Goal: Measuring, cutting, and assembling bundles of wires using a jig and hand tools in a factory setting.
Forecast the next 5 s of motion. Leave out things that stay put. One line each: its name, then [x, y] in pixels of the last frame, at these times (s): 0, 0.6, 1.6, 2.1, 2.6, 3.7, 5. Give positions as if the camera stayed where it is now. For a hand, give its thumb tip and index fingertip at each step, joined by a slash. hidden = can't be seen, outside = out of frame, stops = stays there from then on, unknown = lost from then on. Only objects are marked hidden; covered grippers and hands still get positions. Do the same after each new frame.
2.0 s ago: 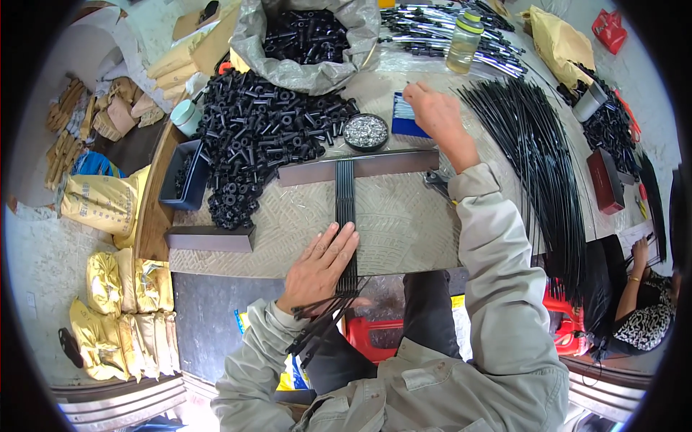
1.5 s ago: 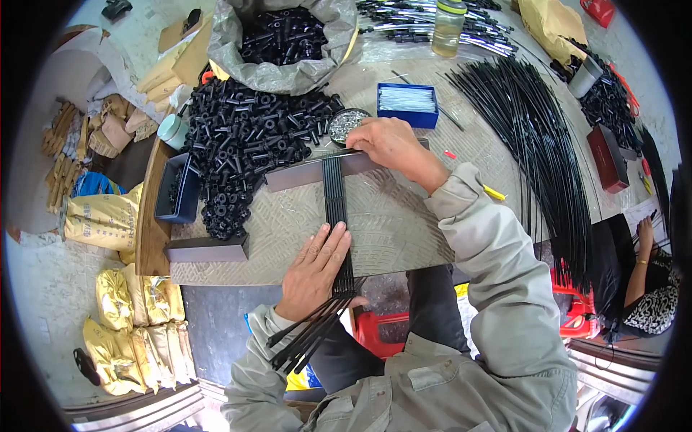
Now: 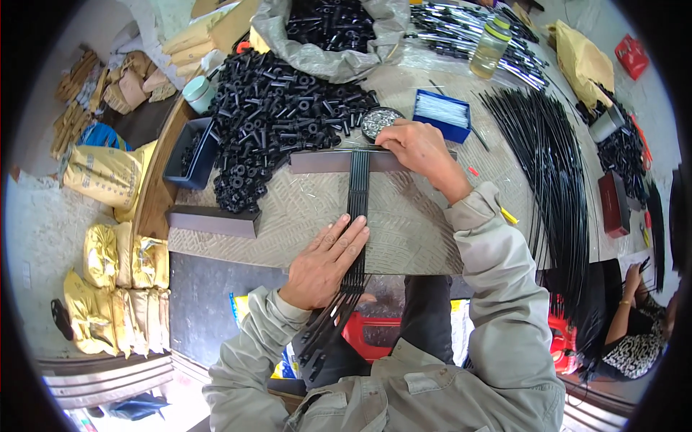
bundle of black metal ribs: [355, 254] [356, 260] [354, 260] [353, 260] [354, 258] [359, 214] [346, 302]
thin silver tie wire: [365, 147] [361, 148] [354, 147] [364, 146] [358, 148] [357, 140] [347, 206]
thin silver tie wire: hidden hidden hidden hidden hidden [436, 87] [356, 278]
left hand: [373, 293]/[364, 229] [373, 296]/[365, 230] [373, 296]/[367, 231] [372, 295]/[365, 229] [372, 294]/[364, 229] [361, 268]/[372, 224] [357, 291]/[378, 264]
right hand: [389, 141]/[384, 144] [389, 142]/[383, 140] [377, 139]/[374, 139] [389, 139]/[386, 139] [384, 141]/[381, 143] [448, 106]/[449, 107] [417, 281]/[388, 283]

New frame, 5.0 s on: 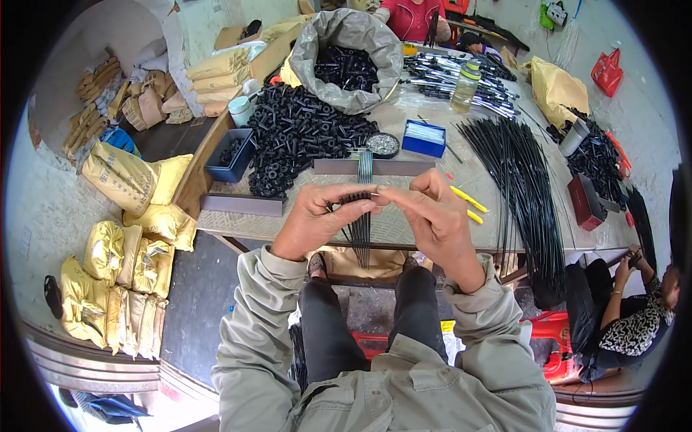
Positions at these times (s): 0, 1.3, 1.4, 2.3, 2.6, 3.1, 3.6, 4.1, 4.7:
bundle of black metal ribs: [360, 216] [365, 223] [365, 225] [394, 300] [342, 272] [365, 288] [356, 313] [357, 325] [353, 311]
thin silver tie wire: [364, 151] [364, 153] [363, 153] hidden hidden hidden [354, 303] [346, 270] [348, 269]
thin silver tie wire: [368, 195] [364, 210] [352, 213] hidden hidden hidden hidden [344, 275] [345, 274]
left hand: [368, 206]/[380, 189] [383, 234]/[388, 201] [380, 239]/[384, 202] [328, 272]/[308, 246] [337, 291]/[339, 274] [385, 327]/[383, 317] [348, 307]/[373, 309] [353, 277]/[361, 284] [356, 275]/[362, 281]
right hand: [405, 205]/[386, 188] [399, 216]/[387, 199] [375, 223]/[368, 202] [494, 367]/[493, 351] [376, 352]/[369, 347] [371, 330]/[363, 328] [382, 326]/[372, 318] [352, 130]/[346, 125] [362, 69]/[368, 70]

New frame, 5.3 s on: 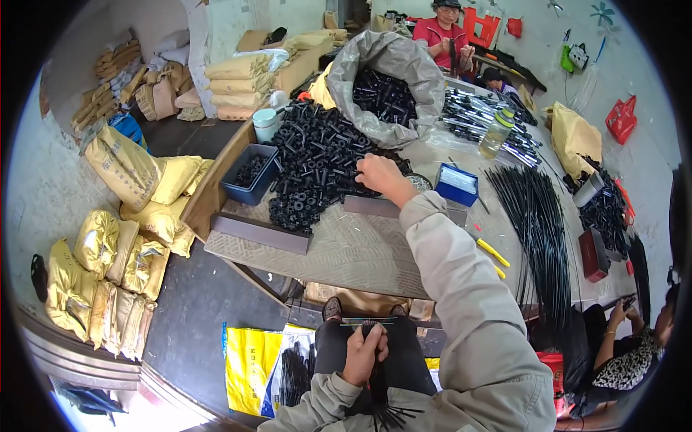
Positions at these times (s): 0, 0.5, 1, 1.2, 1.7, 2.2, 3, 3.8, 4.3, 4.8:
bundle of black metal ribs: [377, 378] [382, 392] [395, 411] [397, 412] [403, 415] [406, 417] [394, 411] stops
thin silver tie wire: [368, 319] [377, 328] [400, 331] [404, 335] [415, 358] [414, 353] [383, 339] [391, 346] [391, 356] [389, 359]
thin silver tie wire: [365, 324] [382, 330] [400, 337] [404, 341] [412, 363] [412, 357] [382, 345] [392, 350] [393, 359] [387, 361]
long black plastic runner sleeve: [409, 161] [417, 240] [431, 303] [426, 304] [414, 321] [411, 333] hidden [422, 353] [413, 365] [404, 368]
short black plastic notched hub: [359, 178] [391, 248] [411, 318] [407, 323] [398, 348] [395, 359] [366, 339] [373, 346] [369, 355] [367, 358]
left hand: [378, 329]/[383, 336] [382, 331]/[391, 339] [383, 340]/[396, 341] [388, 347]/[396, 346] [399, 372]/[393, 354] [398, 369]/[389, 356] [373, 356]/[366, 342] [380, 361]/[371, 347] [370, 373]/[361, 358] [367, 373]/[366, 358]
right hand: [359, 179]/[364, 170] [399, 247]/[398, 240] [416, 308]/[407, 298] [409, 314]/[402, 307] [394, 340]/[393, 332] [392, 354]/[392, 342] [399, 365]/[399, 357] [402, 351]/[403, 347] [386, 377]/[387, 369] [382, 376]/[380, 368]

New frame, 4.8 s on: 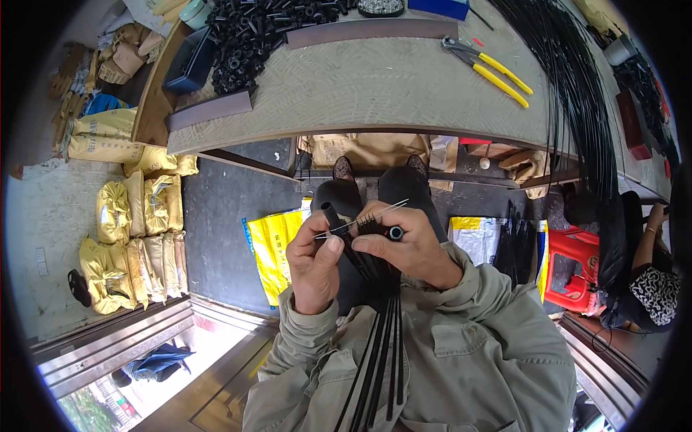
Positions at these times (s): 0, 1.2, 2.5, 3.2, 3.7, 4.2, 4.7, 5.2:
bundle of black metal ribs: [386, 297] [375, 302] [381, 300] [380, 297] [323, 246] [276, 257] [277, 263] [252, 264]
thin silver tie wire: [365, 218] [372, 218] [357, 211] [343, 212] [383, 224] [325, 236] hidden hidden
thin silver tie wire: [363, 222] [357, 214] [357, 204] [341, 205] [382, 222] [324, 233] [307, 238] [297, 249]
long black plastic runner sleeve: [389, 232] [352, 186] [314, 194] [299, 208] [339, 199] [281, 220] [269, 227] [258, 241]
left hand: [334, 242]/[335, 220] [367, 227]/[363, 206] [319, 234]/[327, 209] [309, 243]/[320, 204] [334, 251]/[311, 211] [300, 246]/[282, 229] [297, 258]/[283, 232] [281, 264]/[274, 234]
right hand: [357, 245]/[355, 233] [350, 200]/[311, 151] [346, 233]/[352, 204] [340, 235]/[332, 234] [347, 241]/[354, 234] [317, 252]/[322, 240] [306, 255]/[311, 241] [303, 267]/[304, 253]

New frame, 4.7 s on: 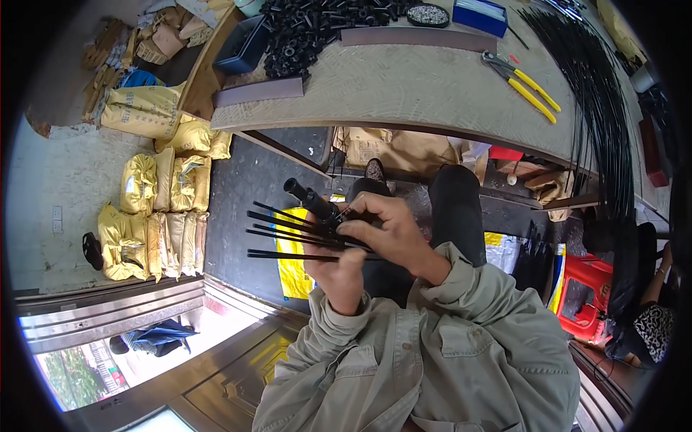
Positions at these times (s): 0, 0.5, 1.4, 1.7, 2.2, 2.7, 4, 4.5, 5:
bundle of black metal ribs: [314, 235] [288, 234] [289, 239] [286, 241] [285, 259] [293, 262] [367, 232] [358, 249] [373, 298]
thin silver tie wire: [346, 216] [334, 226] [336, 234] [332, 231] [337, 250] [341, 246] [400, 241] [391, 244] [408, 279]
long black plastic runner sleeve: [311, 201] [297, 213] [296, 221] [295, 225] [294, 246] [306, 250] [384, 230] [375, 239] [394, 289]
yellow-handled cutting pincers: [521, 84] [521, 84] [521, 84] [521, 84] [521, 84] [521, 84] [460, 206] [436, 235] [457, 289]
left hand: [334, 232]/[324, 207] [317, 237]/[313, 210] [300, 241]/[317, 221] [297, 246]/[314, 223] [305, 266]/[328, 239] [336, 265]/[335, 241] [388, 241]/[382, 235] [390, 246]/[376, 231] [406, 320]/[423, 263]
right hand: [342, 232]/[348, 220] [338, 243]/[340, 231] [337, 244]/[341, 233] [337, 243]/[339, 231] [332, 258]/[342, 232] [341, 262]/[330, 219] [466, 178]/[447, 177] [448, 220]/[449, 218] [489, 317]/[459, 292]

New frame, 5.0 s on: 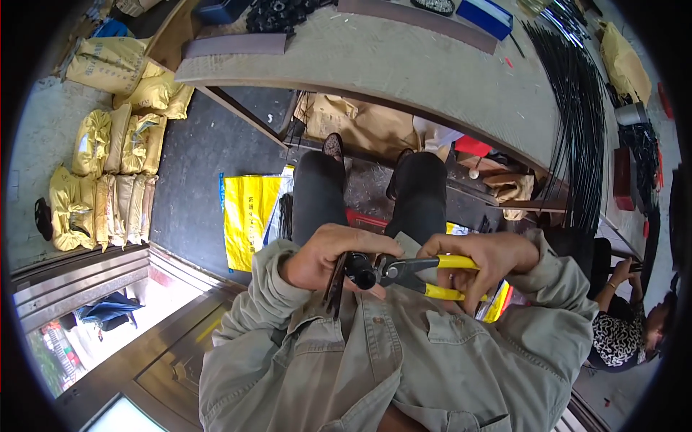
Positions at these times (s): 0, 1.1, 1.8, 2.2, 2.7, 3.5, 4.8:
bundle of black metal ribs: [339, 281] [325, 269] [279, 249] [270, 252] [264, 249] [261, 242] [268, 220]
thin silver tie wire: [377, 262] [368, 253] [330, 218] [329, 223] [326, 224] [322, 225] hidden
long black plastic runner sleeve: [362, 272] [348, 257] [300, 234] [290, 235] [286, 236] [282, 228] [303, 203]
yellow-handled cutting pincers: [430, 276] [420, 246] [388, 181] [373, 179] [377, 190] [390, 221] [380, 213]
left hand: [373, 306]/[395, 247] [379, 287]/[387, 235] [354, 238]/[321, 172] [336, 226]/[303, 168] [331, 232]/[304, 169] [335, 233]/[300, 165] [305, 226]/[327, 187]
right hand: [459, 306]/[427, 279] [442, 258]/[429, 231] [365, 239]/[362, 218] [335, 240]/[340, 212] [369, 221]/[366, 204] [401, 221]/[394, 197] [403, 234]/[395, 206]

